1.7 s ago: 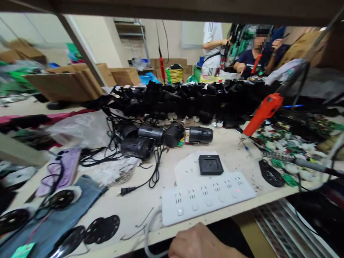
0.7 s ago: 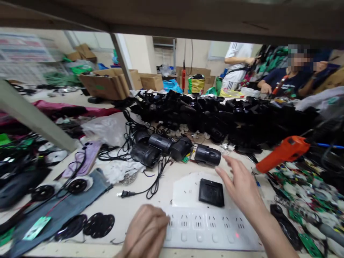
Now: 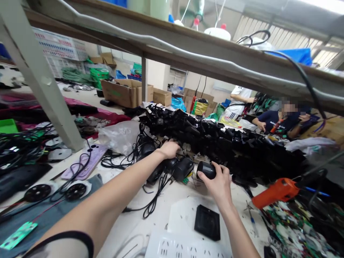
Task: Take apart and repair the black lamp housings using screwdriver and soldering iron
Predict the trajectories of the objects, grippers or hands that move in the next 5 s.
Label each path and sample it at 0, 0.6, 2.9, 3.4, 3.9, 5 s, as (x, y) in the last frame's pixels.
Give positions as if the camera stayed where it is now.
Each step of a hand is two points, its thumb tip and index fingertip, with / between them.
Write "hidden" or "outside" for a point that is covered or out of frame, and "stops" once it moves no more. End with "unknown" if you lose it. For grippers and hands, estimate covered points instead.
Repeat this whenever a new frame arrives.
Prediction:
black lamp housing with motor and LED: (206, 171) (198, 182) hidden hidden (185, 197) (174, 208)
left hand: (181, 152)/(181, 147) (164, 139)/(172, 139) unknown
right hand: (202, 171)/(213, 162) (199, 184)/(203, 170) unknown

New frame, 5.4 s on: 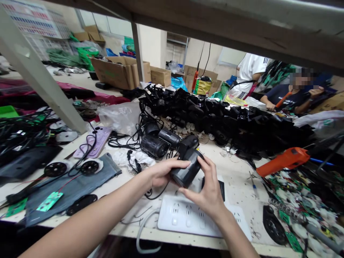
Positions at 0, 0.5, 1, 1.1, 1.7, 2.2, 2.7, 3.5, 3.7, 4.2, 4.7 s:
black lamp housing with motor and LED: (187, 168) (192, 166) (172, 155) (173, 159) (162, 163) (162, 165) (178, 170) (197, 181) (198, 182) (200, 182) (201, 183)
orange electric screwdriver: (282, 162) (282, 162) (282, 162) (282, 162) (282, 162) (282, 162) (282, 162) (263, 159) (257, 158) (259, 172) (246, 173)
left hand: (190, 161)/(190, 163) (186, 177)/(193, 153) (174, 167)/(170, 140) (173, 171)/(170, 144) (164, 175)/(159, 149) (165, 178)/(160, 150) (178, 184)/(178, 157) (197, 193)/(196, 172) (200, 193)/(197, 173) (204, 193)/(202, 176) (204, 193)/(198, 178)
right hand: (185, 186)/(199, 158) (198, 159)/(199, 154) (194, 178)/(197, 180) (195, 179)/(195, 181) (199, 184)/(196, 183) (187, 191)/(186, 180) (196, 182)/(197, 174) unknown

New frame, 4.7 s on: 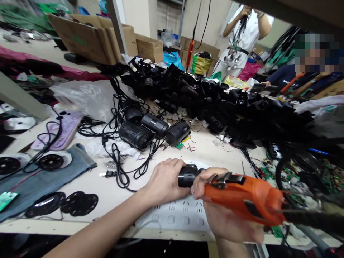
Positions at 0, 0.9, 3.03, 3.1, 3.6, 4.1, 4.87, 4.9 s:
black lamp housing with motor and LED: (188, 176) (189, 180) (172, 177) (171, 176) (178, 175) (180, 172) (178, 169) (178, 169)
orange electric screwdriver: (242, 195) (222, 152) (207, 187) (204, 181) (239, 164) (254, 156) (270, 148) (270, 148)
left hand: (190, 188)/(185, 171) (194, 197)/(191, 171) (173, 191)/(173, 172) (174, 191)/(173, 172) (179, 189)/(172, 172) (174, 191)/(168, 163) (170, 187)/(167, 162) (170, 187)/(168, 163)
right hand: (265, 217)/(213, 180) (233, 157)/(206, 145) (216, 219)/(182, 182) (214, 215)/(182, 180) (276, 198)/(213, 160) unknown

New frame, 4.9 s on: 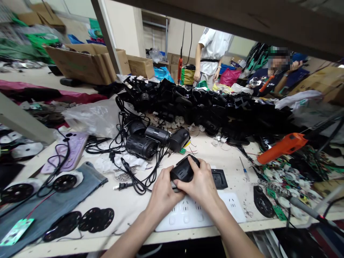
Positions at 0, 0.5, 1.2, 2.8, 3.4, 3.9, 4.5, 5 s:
black lamp housing with motor and LED: (184, 171) (184, 174) (184, 172) (132, 112) (196, 194) (191, 194) (191, 190) (185, 192)
black curved housing cover: (185, 167) (205, 150) (213, 151) stops
black power cord with plug: hidden hidden hidden (184, 161) (247, 234) (245, 231) (240, 231) (238, 226)
left hand: (180, 189)/(174, 167) (182, 189)/(174, 169) (182, 188)/(173, 169) (117, 123)/(95, 103) (204, 212)/(181, 189) (199, 210)/(176, 188) (198, 205)/(176, 185) (193, 205)/(169, 184)
right hand: (178, 180)/(190, 156) (200, 157)/(211, 142) (210, 162)/(207, 159) (178, 157)/(170, 161) (252, 209)/(231, 205) (255, 211)/(233, 208) (250, 214)/(233, 214) (245, 210)/(226, 200)

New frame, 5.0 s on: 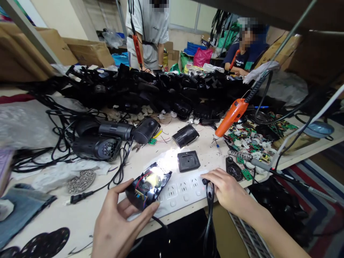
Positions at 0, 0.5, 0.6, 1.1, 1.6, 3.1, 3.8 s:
black lamp housing with motor and LED: (149, 186) (152, 194) (152, 192) (147, 189) (148, 190) (138, 174) (113, 173)
black power cord with plug: (210, 199) (210, 200) (209, 199) (210, 195) (210, 196) (212, 189) (162, 176)
left hand: (156, 197)/(133, 182) (159, 213)/(135, 189) (159, 213)/(135, 189) (151, 208)/(130, 187) (152, 207)/(131, 186) (141, 194)/(122, 176) (121, 193)/(93, 183)
right hand: (216, 183)/(198, 179) (215, 180)/(201, 178) (215, 181)/(201, 178) (217, 181)/(202, 178) (211, 180)/(203, 180) (213, 180)/(209, 183) (160, 162)/(158, 159)

